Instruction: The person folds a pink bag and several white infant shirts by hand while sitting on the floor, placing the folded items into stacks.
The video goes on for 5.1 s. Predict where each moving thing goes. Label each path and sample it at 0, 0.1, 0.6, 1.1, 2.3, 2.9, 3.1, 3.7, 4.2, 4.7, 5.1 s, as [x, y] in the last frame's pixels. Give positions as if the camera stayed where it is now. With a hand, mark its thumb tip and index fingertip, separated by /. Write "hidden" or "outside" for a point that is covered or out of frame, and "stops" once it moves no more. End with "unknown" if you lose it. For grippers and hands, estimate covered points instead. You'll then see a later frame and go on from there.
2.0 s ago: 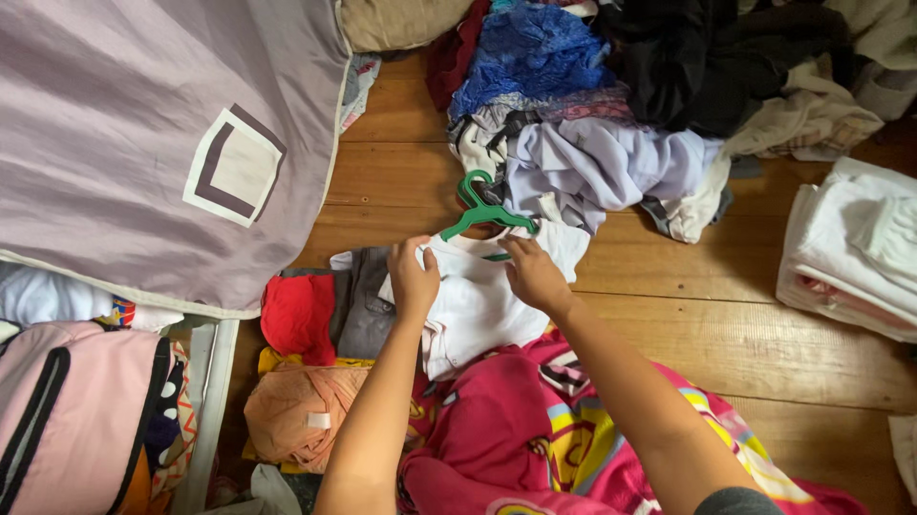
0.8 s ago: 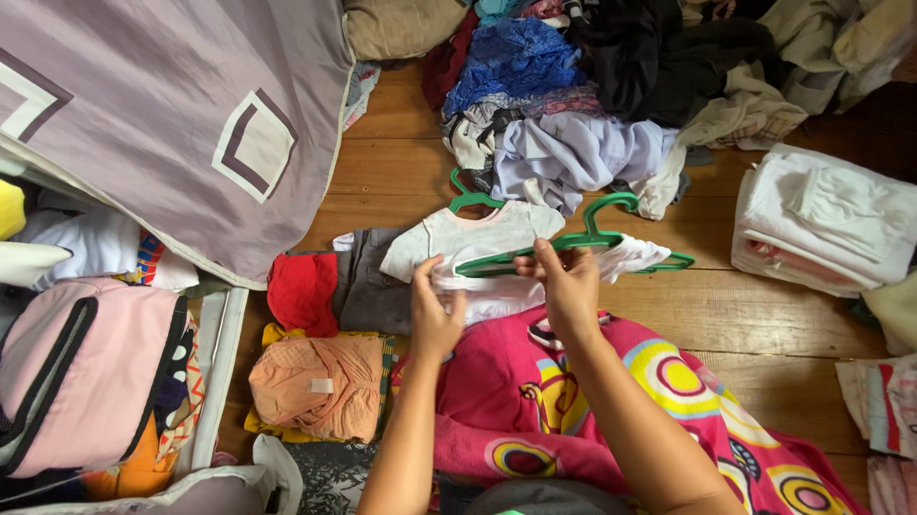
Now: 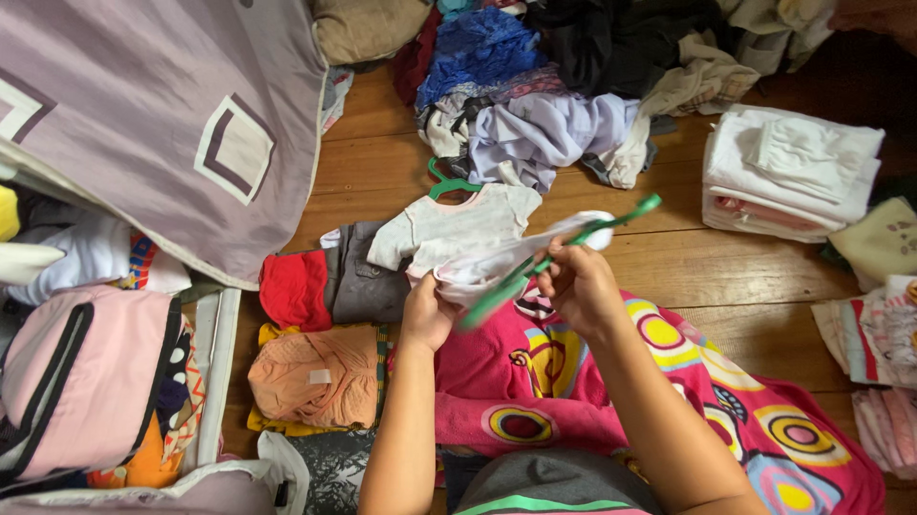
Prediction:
white infant bodysuit with pink and purple print: [490, 269] [495, 279] [536, 307] [575, 346] [697, 350] [577, 291] [580, 312] [595, 359] [559, 354] [540, 352] [548, 298]
green plastic hanger: [552, 257] [566, 274] [626, 341] [707, 321] outside hidden hidden hidden hidden hidden hidden
left hand: [432, 268]/[450, 261] [450, 273]/[478, 265] [534, 236]/[530, 239] [610, 291]/[608, 285] [686, 273]/[697, 262] [517, 246]/[559, 227] [521, 291]/[545, 269] [567, 340]/[562, 264] [541, 334]/[565, 312] [488, 300]/[566, 279] [457, 267]/[467, 273]
right hand: [558, 245]/[553, 247] [576, 247]/[564, 250] [624, 324]/[583, 330] [698, 377]/[660, 358] [732, 336]/[727, 327] [618, 312]/[617, 300] [637, 304]/[606, 287] [622, 355]/[568, 317] [596, 312]/[578, 284] [585, 307]/[590, 278] [658, 275]/[661, 287]

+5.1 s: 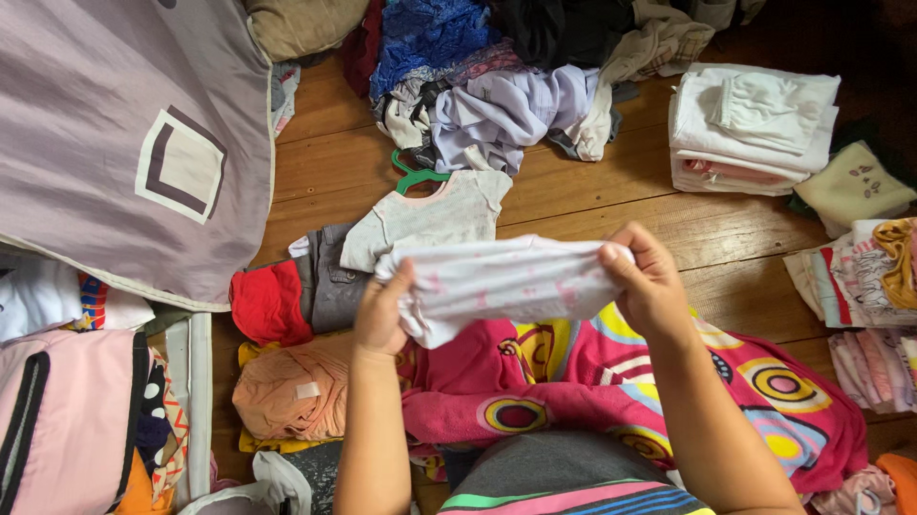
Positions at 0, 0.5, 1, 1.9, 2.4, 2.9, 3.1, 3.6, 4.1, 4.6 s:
white infant bodysuit with pink and purple print: [504, 283] [454, 333] [429, 328] [446, 337] [440, 337] [448, 343] [447, 341] [447, 337] [441, 328] [438, 326]
left hand: [410, 262]/[423, 266] [369, 359]/[375, 366] [480, 338]/[465, 343] [413, 348]/[408, 348] [385, 323]/[390, 317] [395, 327]/[410, 336] [415, 333]/[420, 333] [443, 356]/[433, 331] [452, 351]/[446, 332] [456, 352]/[450, 335]
right hand: [607, 249]/[612, 261] [568, 367]/[564, 361] [495, 341]/[489, 326] [482, 339]/[476, 327] [485, 339]/[478, 334] [483, 359]/[475, 331] [476, 379]/[471, 353] [474, 374]/[472, 359] [469, 364]/[470, 366] [469, 359]/[474, 351]

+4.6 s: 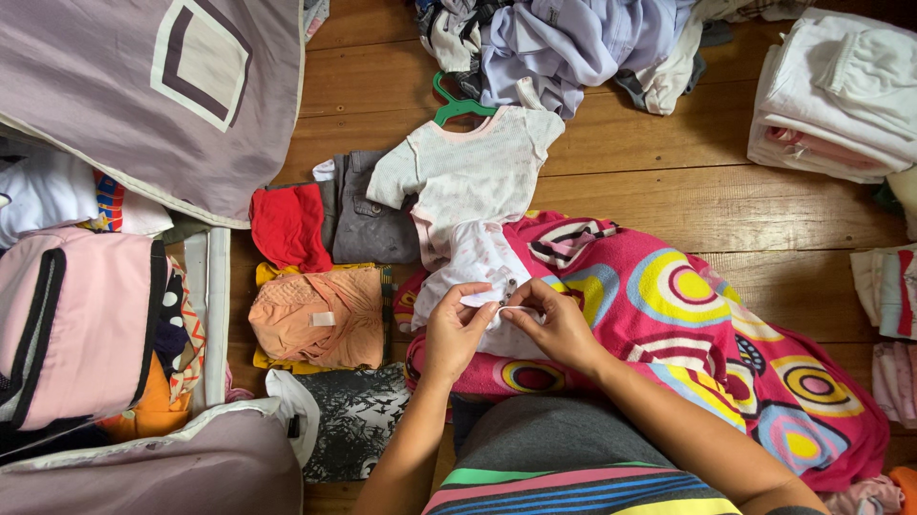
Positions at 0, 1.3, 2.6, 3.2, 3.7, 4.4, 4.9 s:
white infant bodysuit with pink and purple print: [477, 276] [478, 274] [480, 269] [477, 268] [477, 268] [498, 256] [453, 261]
left hand: [493, 305]/[488, 287] [486, 305]/[485, 300] [489, 304]/[480, 295] [490, 303]/[483, 293] [491, 302]/[484, 293] [476, 309]/[466, 294] [376, 212]/[320, 211]
right hand: [505, 314]/[512, 307] [510, 307]/[515, 304] [510, 308]/[515, 301] [511, 304]/[516, 296] [514, 304]/[529, 300] [568, 228]/[579, 221] [573, 254]/[576, 237]

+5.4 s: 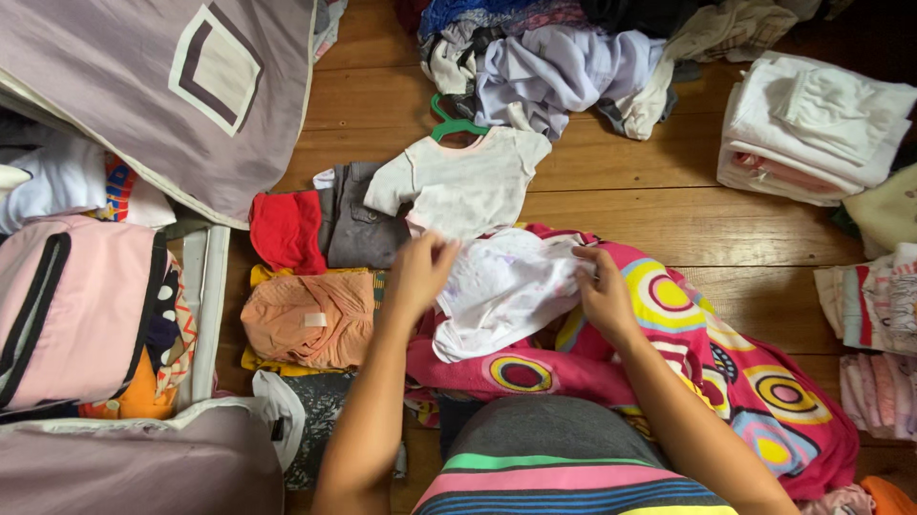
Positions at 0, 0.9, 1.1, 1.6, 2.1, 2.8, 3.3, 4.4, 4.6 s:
white infant bodysuit with pink and purple print: [504, 289] [508, 271] [507, 283] [499, 283] [503, 276] [523, 187] [473, 223] [556, 188] [606, 164]
left hand: [459, 243]/[442, 252] [406, 284]/[426, 266] [442, 288]/[453, 256] [468, 291]/[488, 252] [473, 271]/[495, 252] [552, 295]/[494, 224] [512, 279]/[509, 286] [524, 294]/[508, 248] [496, 275]/[482, 252]
right hand: [578, 271]/[582, 245] [606, 243]/[603, 234] [586, 249]/[585, 235] [535, 282]/[534, 300] [541, 262]/[539, 272] [577, 103]/[584, 112] [483, 148]/[462, 119] [633, 130]/[654, 127] [741, 93]/[762, 87]

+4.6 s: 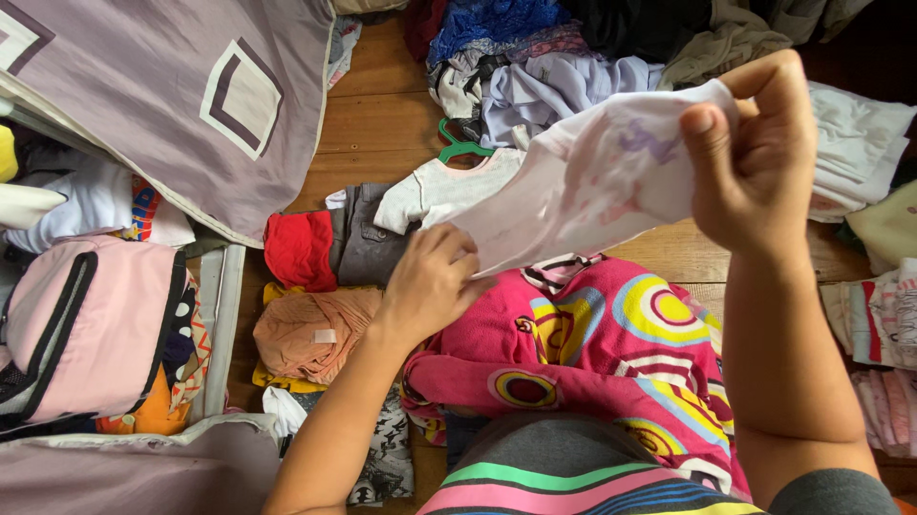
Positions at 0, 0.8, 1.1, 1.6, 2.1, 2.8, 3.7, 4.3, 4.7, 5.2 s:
white infant bodysuit with pink and purple print: [587, 179] [594, 189] [580, 187] [441, 274] [463, 244] [546, 233] [587, 247] [628, 224] [663, 203] [612, 357]
left hand: [491, 286]/[477, 265] [475, 305]/[483, 289] [486, 323]/[474, 300] [368, 302]/[362, 278] [378, 277]/[376, 234] [471, 231]/[448, 193] [473, 227]/[465, 204] [474, 171]/[495, 165] [532, 205]/[550, 179] [559, 331]/[548, 335]
right hand: [696, 112]/[717, 108] [664, 98]/[688, 87] [676, 49]/[688, 47] [461, 348]/[462, 304] [569, 224]/[567, 215] [670, 165]/[672, 160] [698, 227]/[692, 183] [780, 166]/[776, 158] [800, 209]/[800, 194] [730, 375]/[711, 362]

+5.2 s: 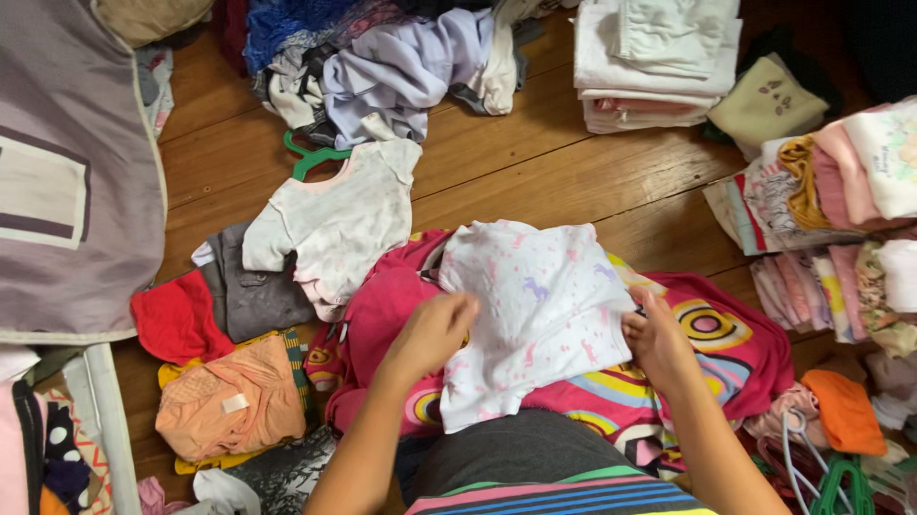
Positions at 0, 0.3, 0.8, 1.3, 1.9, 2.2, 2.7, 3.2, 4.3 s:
white infant bodysuit with pink and purple print: [533, 315] [557, 301] [536, 313] [529, 302] [537, 312] [542, 295] [543, 289] [554, 289] [603, 288]
left hand: [471, 310]/[465, 315] [548, 301]/[530, 255] [484, 250]/[475, 239] [446, 242]/[446, 224] [462, 409]/[484, 365] [472, 342]/[475, 339] [482, 314]/[460, 271] [474, 294]/[466, 255] [595, 344]/[613, 287]
right hand: [646, 296]/[628, 286] [678, 307]/[692, 298] [565, 226]/[577, 225] [578, 226]/[584, 216] [623, 352]/[611, 331] [627, 297]/[625, 284] [563, 290]/[564, 260] [480, 349]/[478, 276] [632, 315]/[608, 326]

